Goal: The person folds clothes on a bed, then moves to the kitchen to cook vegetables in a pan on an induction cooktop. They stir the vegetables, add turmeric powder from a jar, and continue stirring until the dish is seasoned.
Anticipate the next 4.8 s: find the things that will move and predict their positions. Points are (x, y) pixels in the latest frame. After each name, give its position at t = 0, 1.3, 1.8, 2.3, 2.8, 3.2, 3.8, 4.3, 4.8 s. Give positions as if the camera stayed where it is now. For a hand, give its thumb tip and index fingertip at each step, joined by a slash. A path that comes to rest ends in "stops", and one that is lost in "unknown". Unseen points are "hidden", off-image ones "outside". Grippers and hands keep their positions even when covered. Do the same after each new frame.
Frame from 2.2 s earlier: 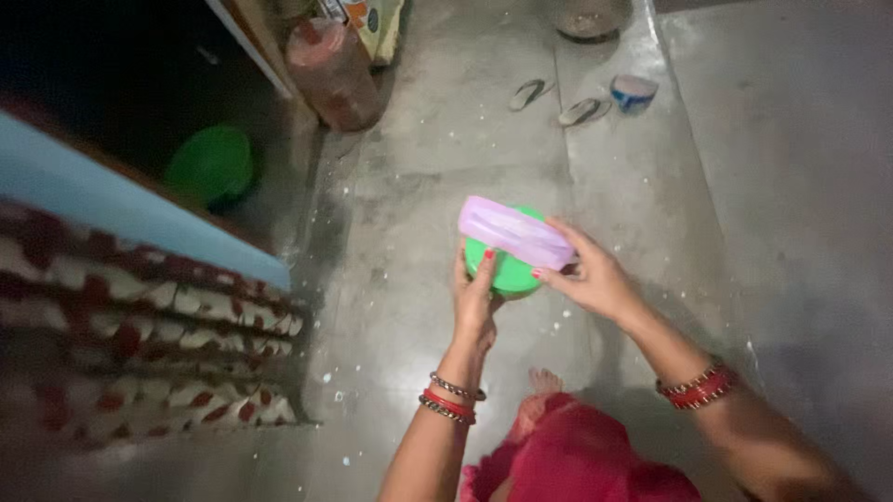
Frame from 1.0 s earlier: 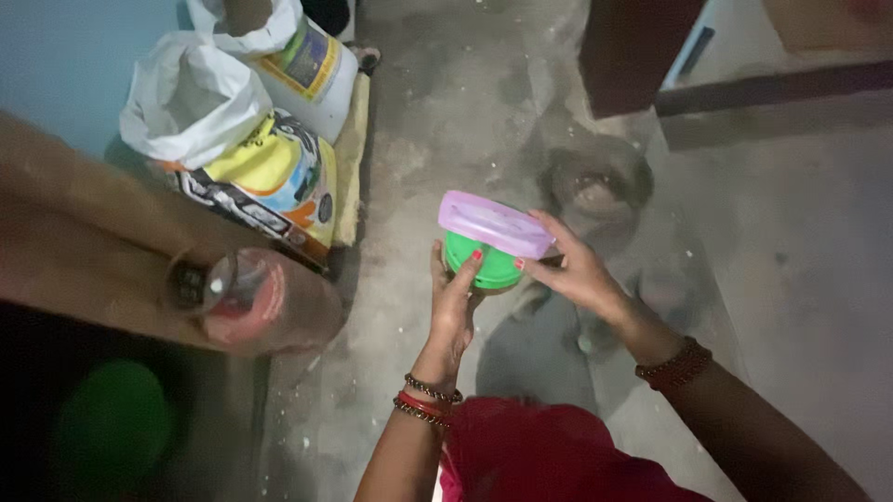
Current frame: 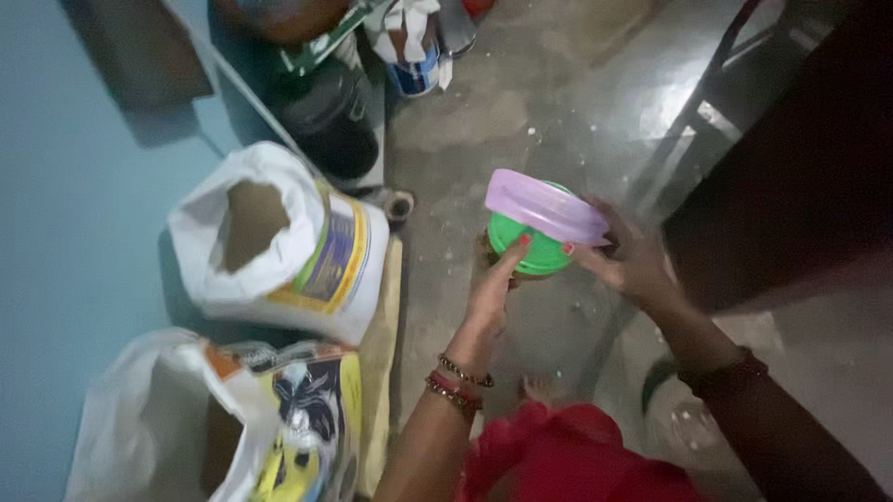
jar with green lid: (529, 240) outside outside outside outside outside outside outside outside
lilac plastic case: (547, 208) outside outside outside outside outside outside outside outside
left hand: (526, 243)/(515, 235) outside outside outside outside outside outside outside outside
right hand: (565, 250)/(588, 202) outside outside outside outside outside outside outside outside

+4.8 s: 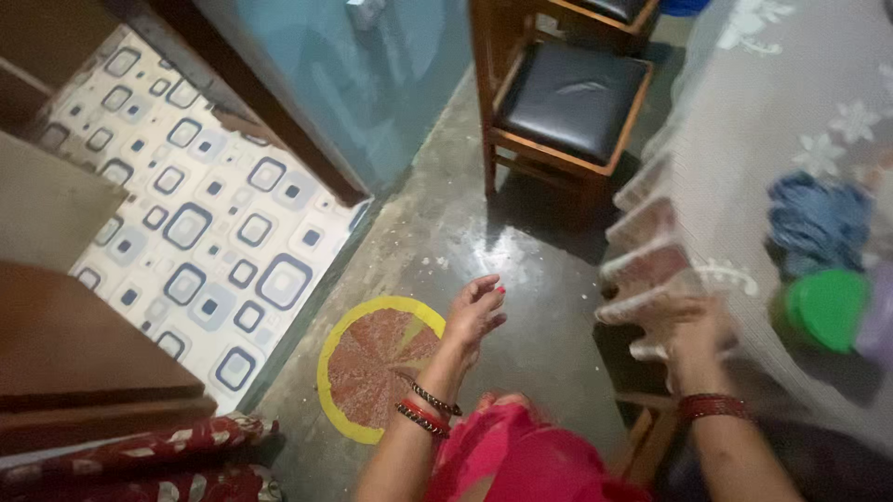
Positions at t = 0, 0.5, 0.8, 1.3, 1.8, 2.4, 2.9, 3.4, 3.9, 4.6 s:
left hand: (500, 292)/(496, 280) (259, 275)/(266, 267) (139, 246)/(151, 242) outside outside outside outside outside outside outside
right hand: (705, 286)/(698, 286) (293, 247)/(301, 250) (170, 187)/(185, 194) (34, 68)/(39, 82) outside outside outside outside outside outside

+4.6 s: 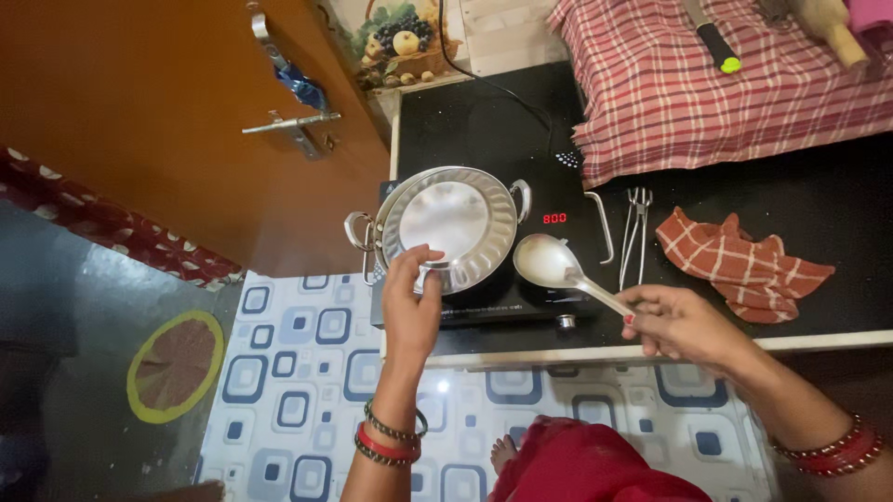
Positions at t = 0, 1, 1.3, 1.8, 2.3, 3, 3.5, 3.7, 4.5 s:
fluted steel plate: (446, 227) (474, 117) (719, 211) (774, 227) stops
steel serving spoon: (583, 283) (551, 218) (802, 224) outside (762, 199) (479, 216) (461, 202) (473, 186) (479, 197)
steel pan-gripping tongs: (633, 237) (633, 237) (635, 231) (638, 221) (650, 245) (344, 335) (361, 315) (367, 313) (372, 312)
left hand: (432, 274)/(437, 257) (535, 183)/(460, 142) (678, 227)/(670, 209) (673, 248)/(651, 218) (639, 281)/(617, 269) (329, 376)/(328, 358) (354, 349)/(355, 311) (363, 342)/(364, 307) (367, 343)/(366, 308)
right hand: (628, 317)/(616, 303) (603, 290)/(597, 252) (814, 296)/(814, 255) outside (782, 267)/(776, 234) (524, 270)/(519, 235) (524, 230)/(504, 205) (539, 200)/(505, 179) (539, 217)/(506, 190)

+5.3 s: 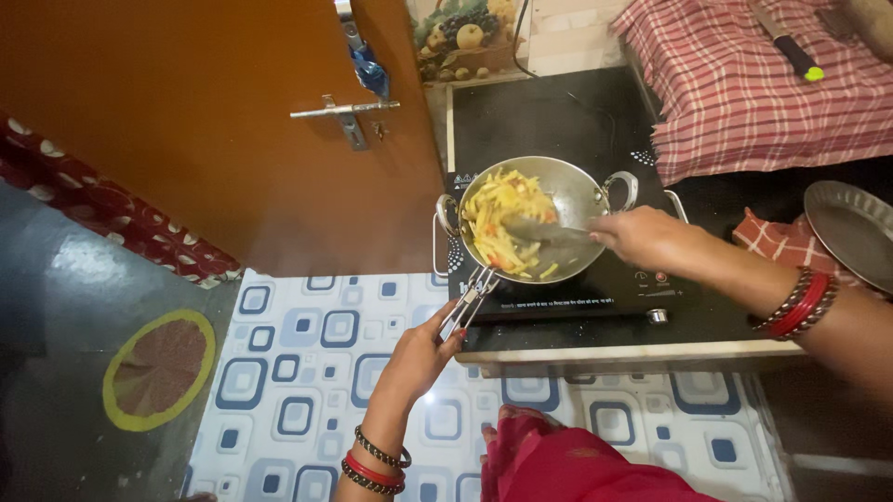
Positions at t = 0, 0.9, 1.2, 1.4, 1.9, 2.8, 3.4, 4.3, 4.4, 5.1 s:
steel serving spoon: (569, 234) (569, 188) (535, 242) (558, 254) (573, 217) (526, 195) (574, 152) (591, 176) (607, 178) (574, 198)
left hand: (461, 336)/(454, 299) (460, 328)/(443, 330) stops
right hand: (589, 237)/(583, 229) (609, 199)/(598, 206) (574, 249)/(559, 248) (566, 256)/(568, 253) (614, 219)/(590, 209) (553, 194)/(531, 204) (597, 150)/(583, 144) (634, 147)/(598, 160) (668, 156)/(623, 162) (623, 186)/(589, 189)

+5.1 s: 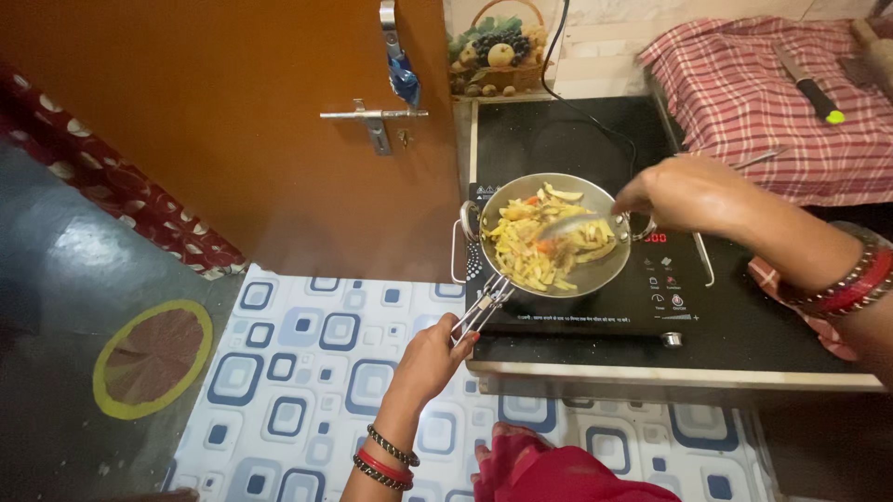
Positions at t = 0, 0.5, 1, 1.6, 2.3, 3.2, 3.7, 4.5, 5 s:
steel serving spoon: (597, 218) (558, 229) (549, 212) (620, 227) (584, 205) (623, 262) (611, 220) (576, 191) (598, 214)
right hand: (647, 210)/(613, 210) (600, 231)/(559, 232) (567, 205)/(546, 208) (640, 235)/(618, 223) (581, 207)/(558, 202) (676, 250)/(638, 255) (663, 222)/(622, 212) (594, 211)/(571, 190) (634, 208)/(597, 206)

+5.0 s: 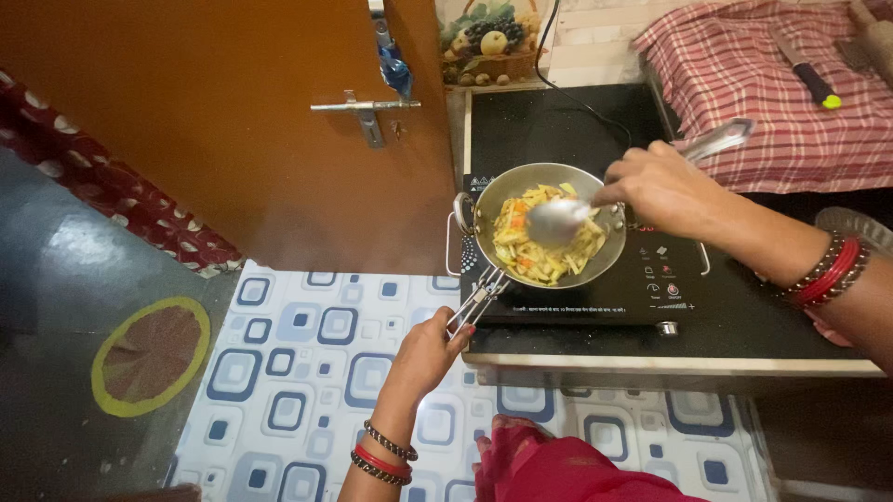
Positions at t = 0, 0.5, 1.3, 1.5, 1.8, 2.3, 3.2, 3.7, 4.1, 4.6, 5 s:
steel serving spoon: (592, 204) (570, 175) (602, 197) (579, 198) (545, 219) (633, 234) (618, 216) (607, 251) (613, 240) stops
right hand: (627, 197)/(590, 196) (594, 189)/(573, 179) (631, 191)/(605, 185) (589, 190)/(557, 189) (593, 205)/(554, 213) (690, 221)/(657, 226) (670, 221)/(629, 215) (648, 253)/(615, 251) (671, 242)/(631, 237) (664, 236)/(625, 238) (664, 246)/(623, 244)

